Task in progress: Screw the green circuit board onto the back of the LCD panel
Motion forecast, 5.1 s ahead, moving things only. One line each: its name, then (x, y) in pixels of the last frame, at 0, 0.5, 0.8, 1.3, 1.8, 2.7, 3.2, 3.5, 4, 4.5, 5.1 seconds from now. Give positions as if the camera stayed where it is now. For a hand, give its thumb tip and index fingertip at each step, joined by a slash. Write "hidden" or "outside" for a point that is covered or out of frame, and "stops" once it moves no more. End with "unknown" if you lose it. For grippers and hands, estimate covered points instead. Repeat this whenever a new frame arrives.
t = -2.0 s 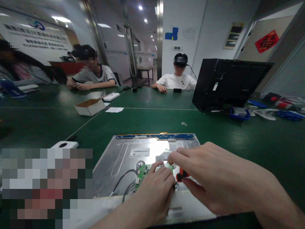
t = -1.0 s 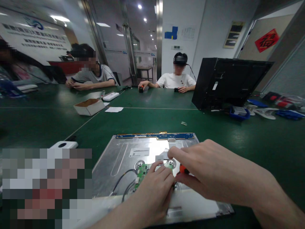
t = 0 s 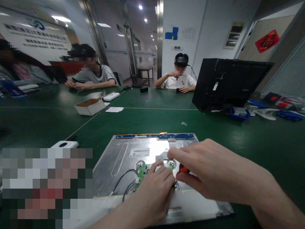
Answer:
right hand: (181, 174)/(176, 170) (182, 175)/(178, 171) (183, 178)/(179, 172) (183, 180)/(176, 172) (181, 178)/(176, 174) (186, 178)/(180, 175) (186, 180)/(178, 179) (178, 176)/(179, 177) (180, 174)/(174, 170) (182, 177)/(175, 174) (181, 175)/(173, 167)

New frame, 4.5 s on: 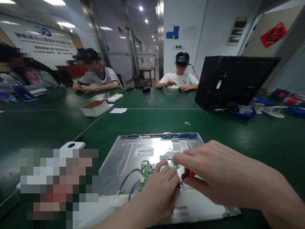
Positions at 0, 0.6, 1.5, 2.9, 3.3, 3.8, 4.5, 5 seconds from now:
right hand: (187, 177)/(180, 174) (186, 175)/(178, 167) (191, 176)/(186, 174) (187, 176)/(187, 174) (185, 176)/(183, 172) (186, 174)/(183, 172) (187, 179)/(185, 175) (186, 174)/(184, 172)

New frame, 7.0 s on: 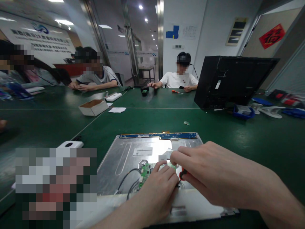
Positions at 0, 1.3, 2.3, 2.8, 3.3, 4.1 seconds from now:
orange and black screwdriver: (184, 174) (183, 176) (187, 169) (186, 173) (184, 176) (186, 172)
right hand: (189, 177)/(177, 172) (183, 184)/(172, 173) (176, 171)/(180, 168) (179, 180)/(176, 172) (183, 183)/(179, 177) (182, 176)/(177, 172)

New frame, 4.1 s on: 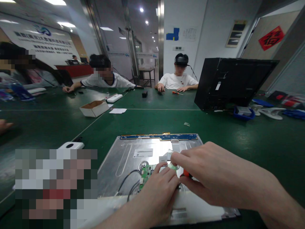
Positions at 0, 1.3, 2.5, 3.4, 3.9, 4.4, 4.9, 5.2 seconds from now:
right hand: (183, 177)/(178, 173) (182, 175)/(180, 170) (184, 181)/(180, 178) (184, 176)/(182, 177) (182, 182)/(183, 179) (180, 181)/(184, 179) (179, 177)/(183, 176) (184, 181)/(182, 180)

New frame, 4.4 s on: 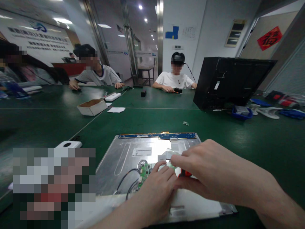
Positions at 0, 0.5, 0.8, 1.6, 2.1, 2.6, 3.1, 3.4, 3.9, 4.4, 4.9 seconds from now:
right hand: (178, 180)/(182, 178) (177, 176)/(181, 175) (182, 179)/(180, 179) (182, 176)/(180, 174) (184, 174)/(180, 172) (185, 180)/(183, 175) (182, 176)/(184, 174) (184, 183)/(181, 175) (182, 180)/(185, 179) (183, 176)/(182, 173) (183, 173)/(181, 172)

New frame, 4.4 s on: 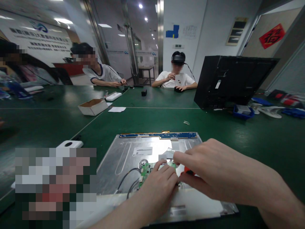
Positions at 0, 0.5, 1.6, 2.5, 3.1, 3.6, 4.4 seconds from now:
orange and black screwdriver: (188, 170) (188, 170) (186, 174) (187, 173) (184, 175) (186, 171) (196, 164)
left hand: (178, 184)/(181, 183) (177, 184)/(179, 185) (177, 186)/(181, 184) (177, 186)/(180, 184) (176, 186)/(180, 183) (176, 186)/(181, 183) (175, 191)/(179, 188)
right hand: (184, 175)/(183, 173) (184, 173)/(182, 171) (184, 179)/(179, 172) (185, 174)/(183, 172) (189, 179)/(180, 177) (185, 175)/(181, 171) (194, 167)/(192, 164)

